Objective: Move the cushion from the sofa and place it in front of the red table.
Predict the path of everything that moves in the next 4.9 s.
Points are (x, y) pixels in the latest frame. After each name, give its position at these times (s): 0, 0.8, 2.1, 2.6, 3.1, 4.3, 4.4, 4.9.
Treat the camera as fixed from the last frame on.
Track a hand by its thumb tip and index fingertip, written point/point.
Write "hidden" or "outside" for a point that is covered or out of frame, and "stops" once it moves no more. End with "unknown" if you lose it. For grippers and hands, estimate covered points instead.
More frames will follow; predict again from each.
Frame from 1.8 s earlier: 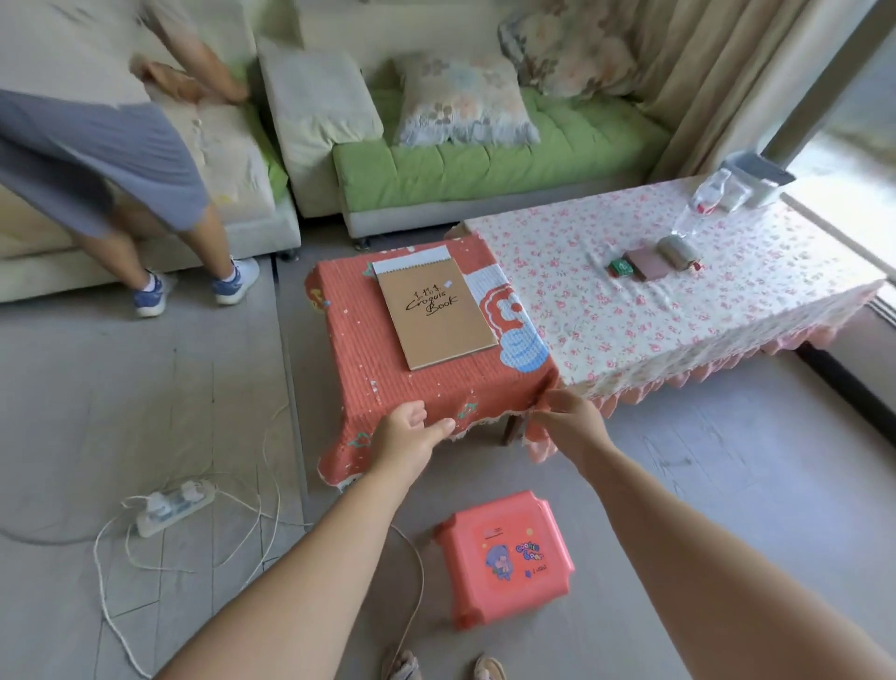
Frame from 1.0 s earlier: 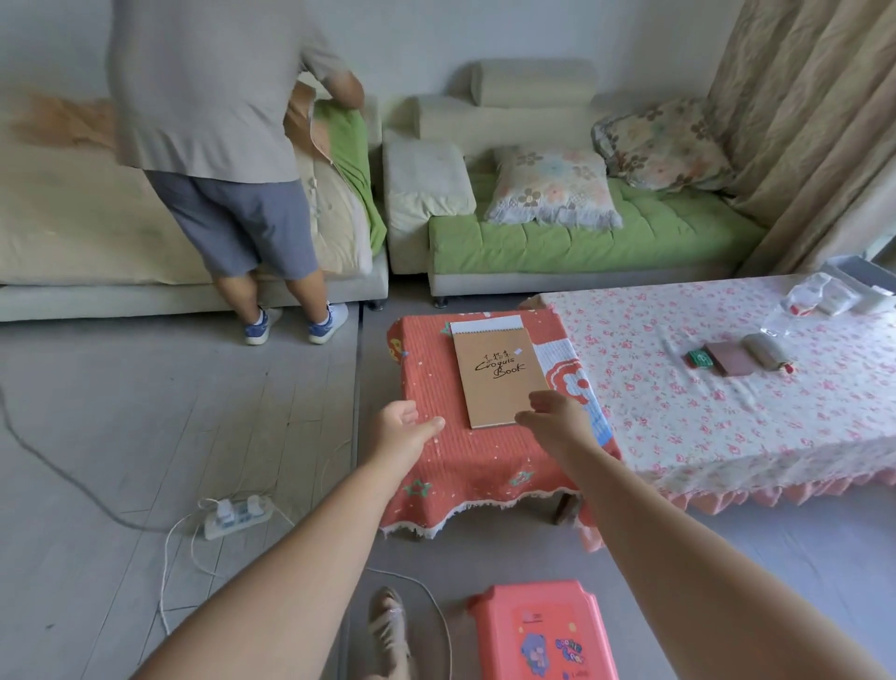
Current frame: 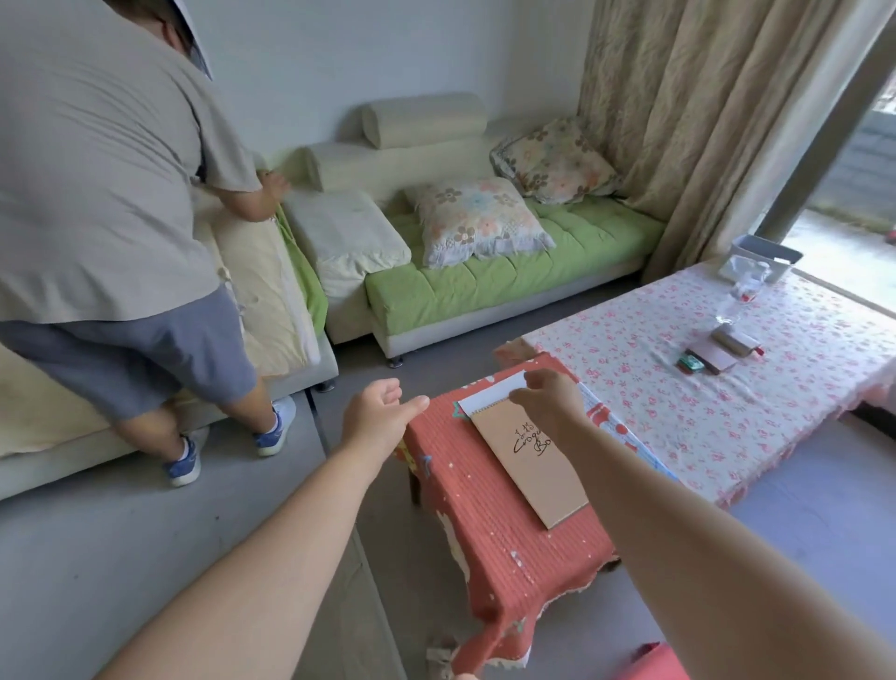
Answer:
left hand: (425, 397)/(396, 379) (408, 263)/(394, 258) (408, 154)/(403, 154) (433, 152)/(427, 154) (456, 144)/(449, 148) (447, 196)/(433, 206) (445, 198)/(432, 210) (445, 200)/(441, 210)
right hand: (516, 396)/(530, 391) (478, 264)/(485, 260) (453, 165)/(467, 170) (469, 163)/(473, 165) (498, 156)/(502, 156) (519, 198)/(525, 205) (519, 197)/(526, 209) (518, 189)/(523, 215)

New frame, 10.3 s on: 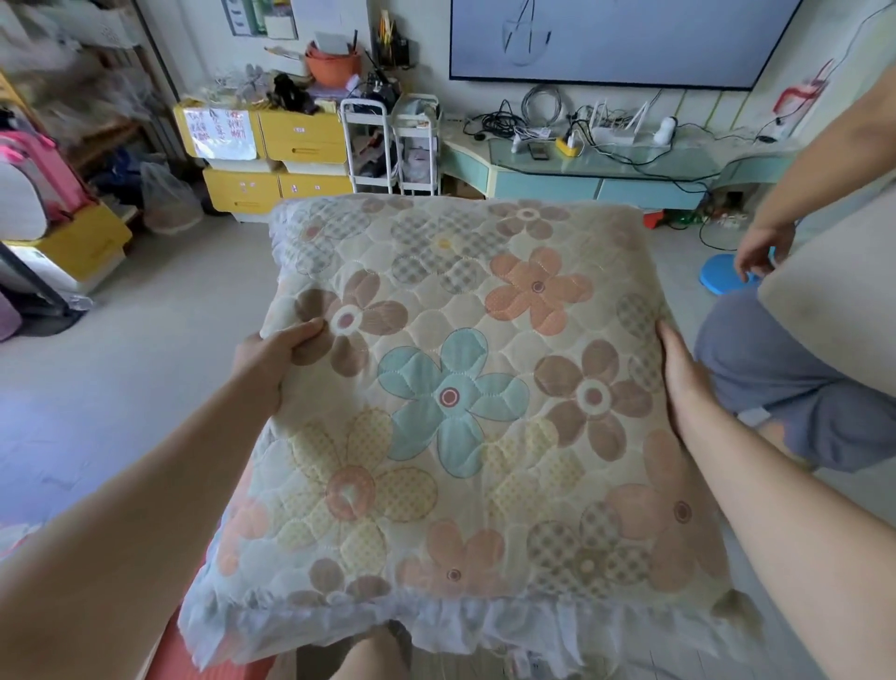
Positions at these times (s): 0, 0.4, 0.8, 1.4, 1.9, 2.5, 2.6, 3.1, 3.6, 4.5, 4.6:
floral quilted cushion: (462, 397) (419, 305) (390, 228) (379, 199) (351, 175) (256, 178) (242, 178) (204, 193) (215, 244) (234, 370) (240, 383)
left hand: (322, 322)/(309, 331) (314, 247)/(304, 258) (301, 178)/(294, 186) (297, 155)/(288, 167) (263, 153)/(251, 170) (170, 180)/(165, 195) (157, 181)/(151, 197) (155, 213)/(153, 226) (232, 273)/(242, 297) (297, 389)/(306, 397) (302, 404)/(310, 408)
right hand: (662, 311)/(649, 349) (563, 238)/(569, 282) (513, 176)/(516, 218) (478, 149)/(483, 185) (416, 108)/(428, 144) (280, 105)/(293, 138) (261, 108)/(277, 140) (160, 125)/(178, 159) (111, 200)/(132, 228) (114, 380)/(138, 385) (126, 393)/(147, 395)

